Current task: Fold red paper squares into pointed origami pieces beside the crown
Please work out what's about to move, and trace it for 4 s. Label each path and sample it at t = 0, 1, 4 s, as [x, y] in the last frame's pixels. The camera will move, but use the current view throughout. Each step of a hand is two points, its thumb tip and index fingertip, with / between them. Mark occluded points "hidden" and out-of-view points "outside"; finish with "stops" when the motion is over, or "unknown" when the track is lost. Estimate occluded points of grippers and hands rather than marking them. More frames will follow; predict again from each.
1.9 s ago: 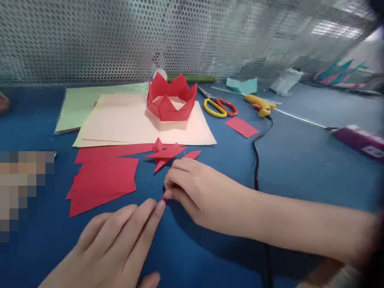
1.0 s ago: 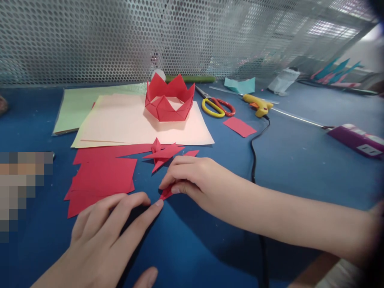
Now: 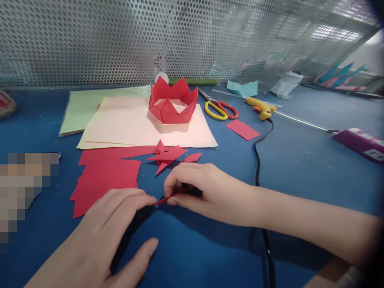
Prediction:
folded pointed red paper piece: [165, 200] [160, 212] [147, 240]
left hand: [146, 238]/[151, 206] [143, 215]/[136, 230] [144, 235]/[128, 262]
right hand: [171, 201]/[168, 205] [153, 225]/[143, 218] [156, 254]/[157, 275]

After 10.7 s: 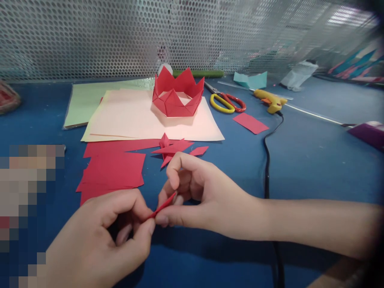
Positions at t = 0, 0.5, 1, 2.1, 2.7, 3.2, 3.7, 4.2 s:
folded pointed red paper piece: [164, 206] [157, 199] [154, 208] [154, 206] [157, 209] [155, 211] [164, 203] [162, 200]
right hand: [156, 246]/[176, 188] [153, 211]/[169, 189] [149, 198]/[162, 199] [173, 210]/[159, 220] [150, 222]/[162, 217] [158, 218]/[166, 218] [162, 221]/[152, 202] [159, 213]/[160, 212]

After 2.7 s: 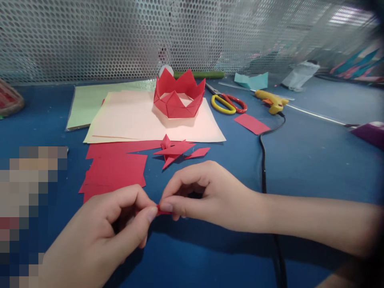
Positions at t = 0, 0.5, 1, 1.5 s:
folded pointed red paper piece: [160, 210] [158, 212] [167, 204] [166, 201]
left hand: [157, 203]/[141, 239] [158, 207]/[149, 236] [156, 213]/[152, 228] [155, 213]/[153, 228]
right hand: [154, 223]/[166, 218] [161, 219]/[169, 219] [166, 222]/[155, 203] [162, 214]/[164, 213]

